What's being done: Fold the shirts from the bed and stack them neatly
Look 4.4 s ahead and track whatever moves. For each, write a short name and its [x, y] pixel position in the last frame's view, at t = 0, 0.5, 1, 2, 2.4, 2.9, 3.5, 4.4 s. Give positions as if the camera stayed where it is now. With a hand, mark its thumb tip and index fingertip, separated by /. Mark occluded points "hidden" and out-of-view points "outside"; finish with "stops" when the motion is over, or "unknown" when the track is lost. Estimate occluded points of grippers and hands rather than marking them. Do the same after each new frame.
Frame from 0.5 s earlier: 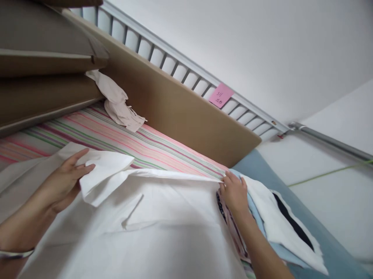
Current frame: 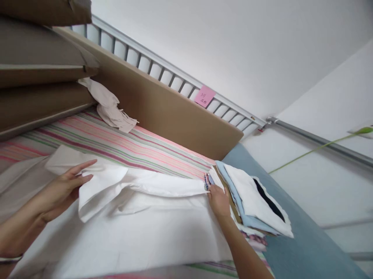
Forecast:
white shirt: [125, 217] [127, 207] [88, 207] [100, 208] [110, 208] [105, 204] [102, 200] [102, 209]
right hand: [210, 193]/[208, 191] [179, 189]/[177, 187] [93, 180]/[93, 178] [84, 240]/[70, 229] [96, 204]/[93, 199] [108, 160]/[114, 162] [98, 160]/[101, 157] [37, 248]/[36, 225]

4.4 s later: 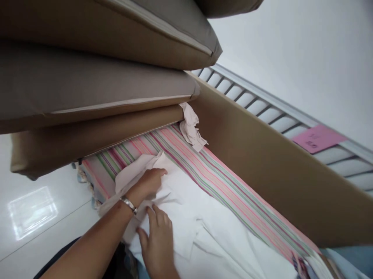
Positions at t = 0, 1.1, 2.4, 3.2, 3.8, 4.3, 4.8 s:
white shirt: [189, 229] [190, 236] [194, 241] [189, 239] [189, 244] [193, 233] [183, 232]
left hand: [157, 179]/[168, 173] [153, 175]/[151, 176] [167, 167]/[168, 169] [185, 180]/[186, 178] [177, 181]/[175, 173] [178, 172]/[174, 167] [174, 173]/[170, 165]
right hand: [144, 229]/[147, 209] [190, 201]/[187, 198] [209, 210]/[199, 205] [209, 224]/[216, 216] [206, 253]/[197, 248] [305, 278]/[299, 276] [292, 262]/[289, 260]

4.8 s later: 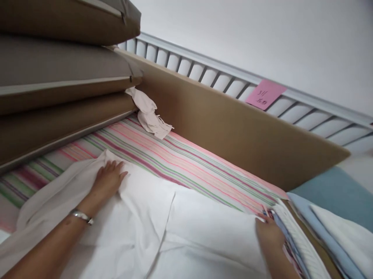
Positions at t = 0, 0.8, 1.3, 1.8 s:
white shirt: [146, 232] [150, 242] [143, 230] [148, 239]
left hand: [125, 172]/[123, 164] [119, 167]/[122, 162] [118, 176]/[125, 171] [126, 173]/[126, 166]
right hand: [260, 218]/[259, 216] [185, 236]/[181, 227] [168, 193]/[171, 192] [176, 184]/[178, 184]

